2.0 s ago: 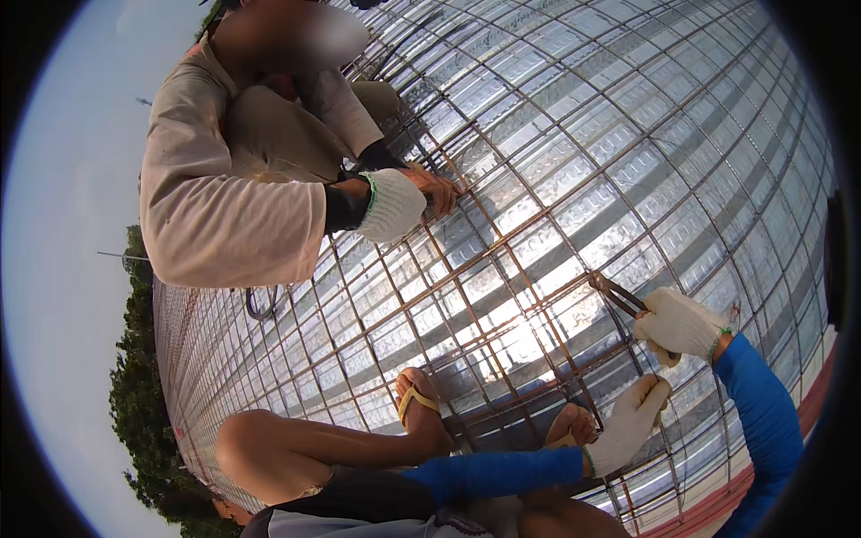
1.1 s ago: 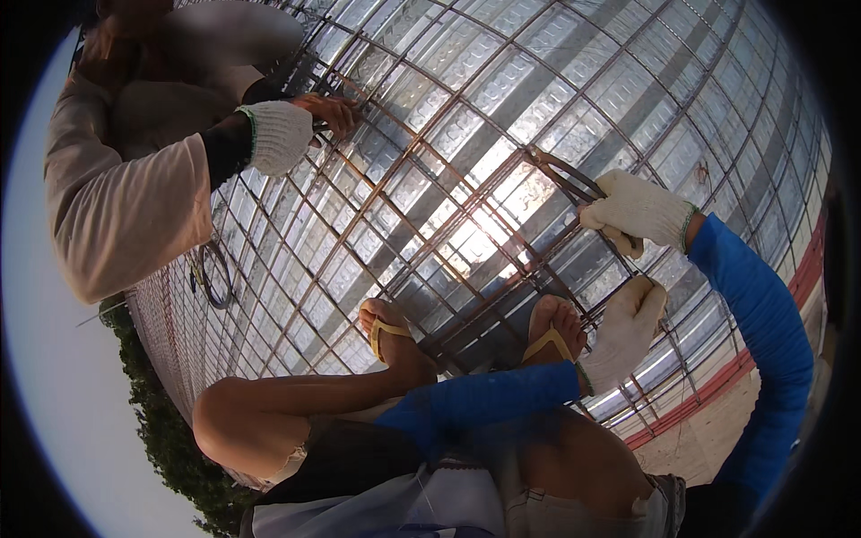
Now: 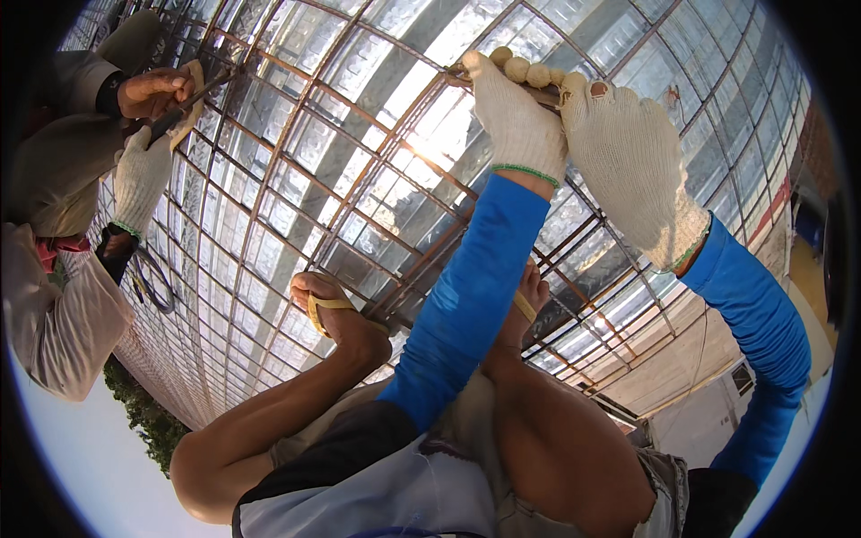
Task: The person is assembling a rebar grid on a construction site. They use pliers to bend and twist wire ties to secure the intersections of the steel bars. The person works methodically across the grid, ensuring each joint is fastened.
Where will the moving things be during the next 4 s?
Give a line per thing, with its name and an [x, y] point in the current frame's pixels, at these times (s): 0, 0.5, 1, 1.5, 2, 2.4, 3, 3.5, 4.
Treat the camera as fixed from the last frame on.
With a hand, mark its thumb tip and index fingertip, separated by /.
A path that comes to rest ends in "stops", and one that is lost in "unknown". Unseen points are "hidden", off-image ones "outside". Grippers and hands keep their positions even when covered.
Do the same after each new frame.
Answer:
long-handled steel tying pliers: [530, 91] [519, 63] [525, 98] [528, 106] [528, 103] [510, 128] [524, 119] [526, 122] [531, 125]
left hand: [460, 55]/[506, 58] [462, 37]/[508, 34] [474, 49]/[509, 63] [473, 59]/[512, 75] [476, 58]/[509, 73] [469, 71]/[505, 90] [486, 59]/[511, 81] [497, 68]/[517, 85] [490, 61]/[508, 84]
right hand: [575, 134]/[574, 97] [588, 72]/[570, 44] [574, 142]/[596, 157] [576, 152]/[579, 141] [583, 155]/[582, 108] [545, 188]/[553, 154] [558, 164]/[572, 170] [561, 167]/[566, 158] [553, 167]/[560, 174]

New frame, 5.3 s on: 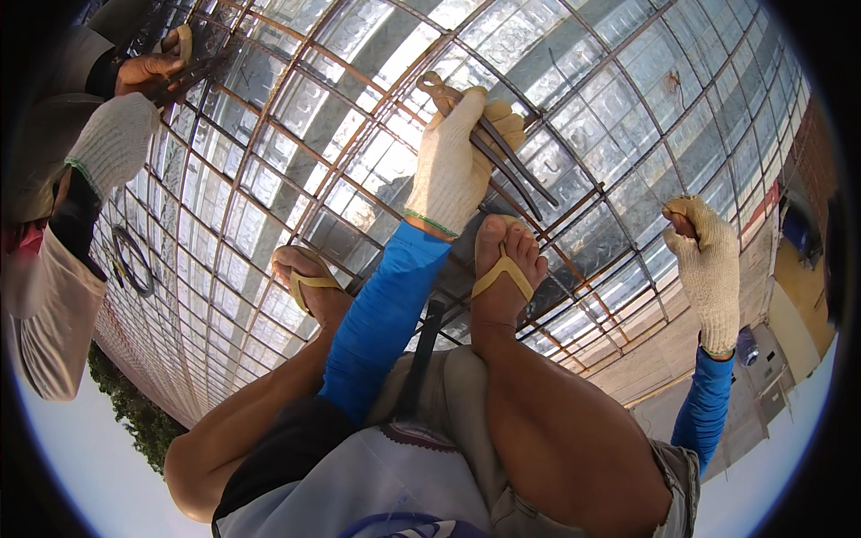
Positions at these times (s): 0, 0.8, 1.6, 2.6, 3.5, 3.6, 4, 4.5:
long-handled steel tying pliers: [487, 141] [470, 99] stops
thin piece of tie wire: [674, 179] [549, 131] [482, 134] [398, 144] [393, 142] [393, 142] [397, 146] [386, 120]
left hand: [469, 96]/[486, 95] [350, 114]/[349, 108] [361, 119]/[367, 113] [365, 122]/[359, 119] [374, 136]/[368, 125] [375, 137]/[371, 126] [388, 135]/[381, 120] [374, 128]/[368, 119]
right hand: [668, 235]/[669, 207] [594, 167]/[579, 142] [526, 154]/[515, 130] [433, 181]/[432, 161] [413, 189]/[414, 174] [414, 188]/[413, 175] [392, 212]/[392, 189] [420, 129]/[413, 117]

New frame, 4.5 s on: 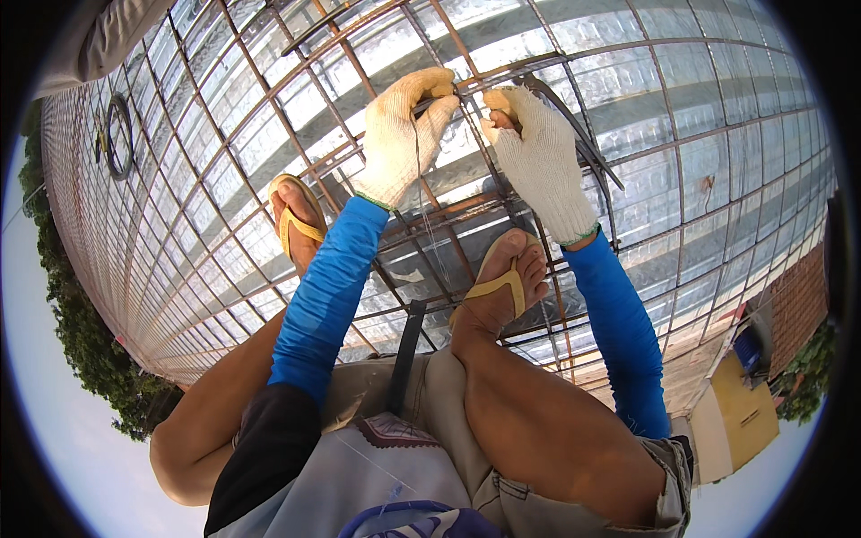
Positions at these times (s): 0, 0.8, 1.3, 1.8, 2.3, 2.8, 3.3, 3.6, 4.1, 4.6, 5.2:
long-handled steel tying pliers: [574, 130] [574, 130] [574, 130] [574, 130] [574, 130] [553, 109] [559, 118] [638, 161] [553, 152] [548, 117] [509, 98]
thin piece of tie wire: [468, 98] [459, 97] [449, 88] [503, 93] [511, 104] hidden hidden hidden hidden hidden hidden
left hand: [454, 101]/[450, 89] [459, 75]/[458, 67] [435, 79]/[426, 63] [469, 108]/[462, 91] [462, 107]/[467, 92] [459, 112]/[468, 96] [475, 103]/[475, 83] [560, 163]/[549, 151] [533, 158]/[558, 168] [526, 115]/[558, 119] [502, 93]/[529, 99]
right hand: [497, 123]/[494, 109] [442, 113]/[460, 99] [450, 93]/[469, 98] [531, 105]/[527, 113] [556, 145]/[546, 141] [559, 133]/[560, 96] [571, 144]/[580, 113] [632, 209]/[645, 172] [554, 159]/[586, 152] [539, 114]/[571, 102] [563, 116]/[489, 49]

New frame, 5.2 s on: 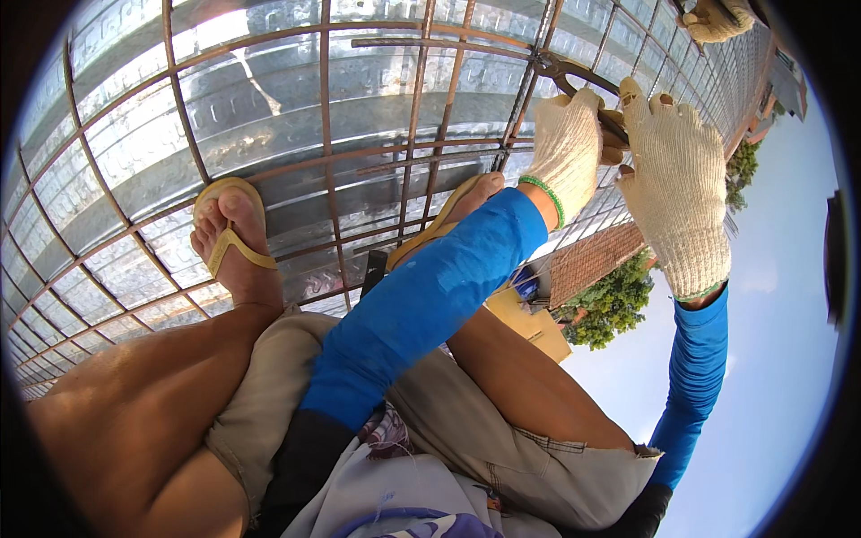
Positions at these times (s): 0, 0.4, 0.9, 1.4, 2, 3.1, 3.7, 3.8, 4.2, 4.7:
long-handled steel tying pliers: [592, 100] [603, 98] [609, 100] [603, 99] [590, 99] [571, 134] [572, 129] [572, 126] [582, 117] [600, 122]
left hand: [592, 95]/[605, 111] [595, 100]/[603, 117] [564, 143]/[546, 135] [576, 139]/[567, 139] [557, 50]/[573, 73] [587, 86]/[583, 98] [565, 70]/[563, 103] [563, 69]/[561, 105] [587, 72]/[578, 100] [590, 70]/[593, 98]
right hand: [637, 149]/[639, 91] [643, 130]/[644, 105] [629, 126]/[640, 128] [625, 126]/[630, 137] [615, 164]/[623, 116] [566, 185]/[582, 159] [596, 185]/[604, 151] [603, 174]/[615, 139] [617, 166]/[630, 143] [623, 169]/[628, 119]

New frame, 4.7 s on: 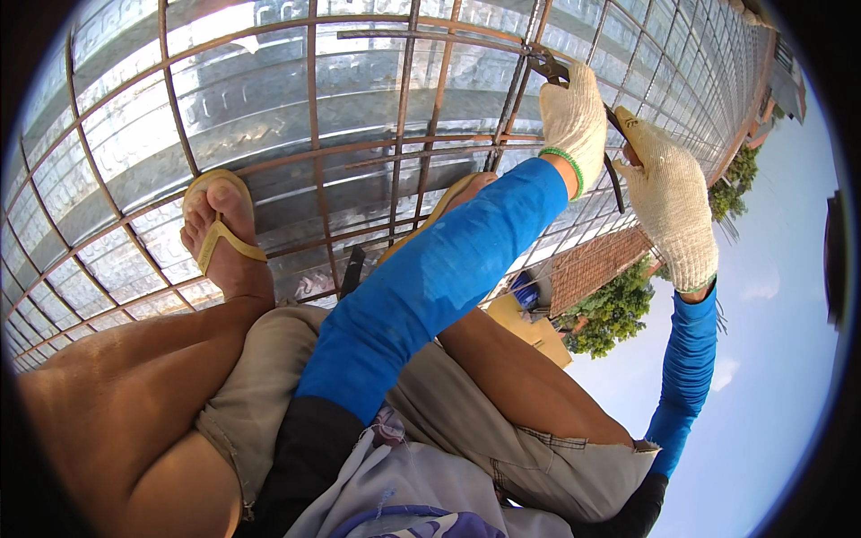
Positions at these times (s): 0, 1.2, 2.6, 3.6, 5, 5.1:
long-handled steel tying pliers: [592, 113] [578, 112] [576, 125] [569, 131] [554, 130] [555, 132]
left hand: [581, 63]/[586, 94] [575, 72]/[578, 89] [571, 56]/[576, 74] [571, 61]/[573, 81] [550, 58]/[561, 83] [547, 58]/[558, 83]
right hand: [618, 162]/[621, 110] [590, 165]/[586, 129] [578, 176]/[588, 154] [580, 164]/[562, 162] [563, 169]/[561, 176] [559, 175]/[565, 166]

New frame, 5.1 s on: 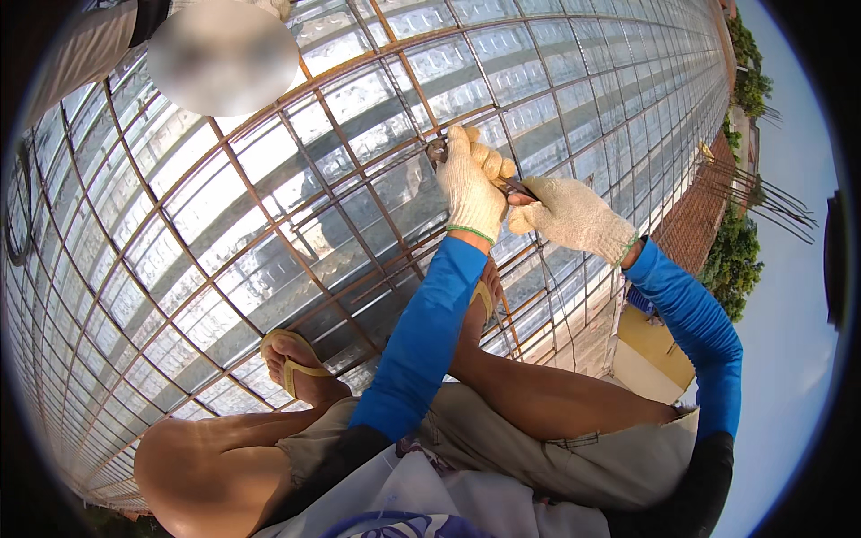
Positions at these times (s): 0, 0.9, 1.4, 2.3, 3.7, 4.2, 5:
long-handled steel tying pliers: [495, 180] [479, 176] [476, 178] [481, 181] [493, 176] [507, 208] [512, 227]
left hand: [448, 124]/[472, 137] [444, 126]/[465, 140] [437, 122]/[465, 139] [439, 127]/[463, 141] [451, 127]/[472, 136] [502, 186]/[505, 187] [478, 192]/[502, 184]
right hand: [518, 215]/[527, 200] [506, 214]/[512, 198] [499, 207]/[502, 220] [508, 219]/[510, 236] [530, 216]/[517, 238] [602, 261]/[598, 232] [592, 298]/[583, 290]

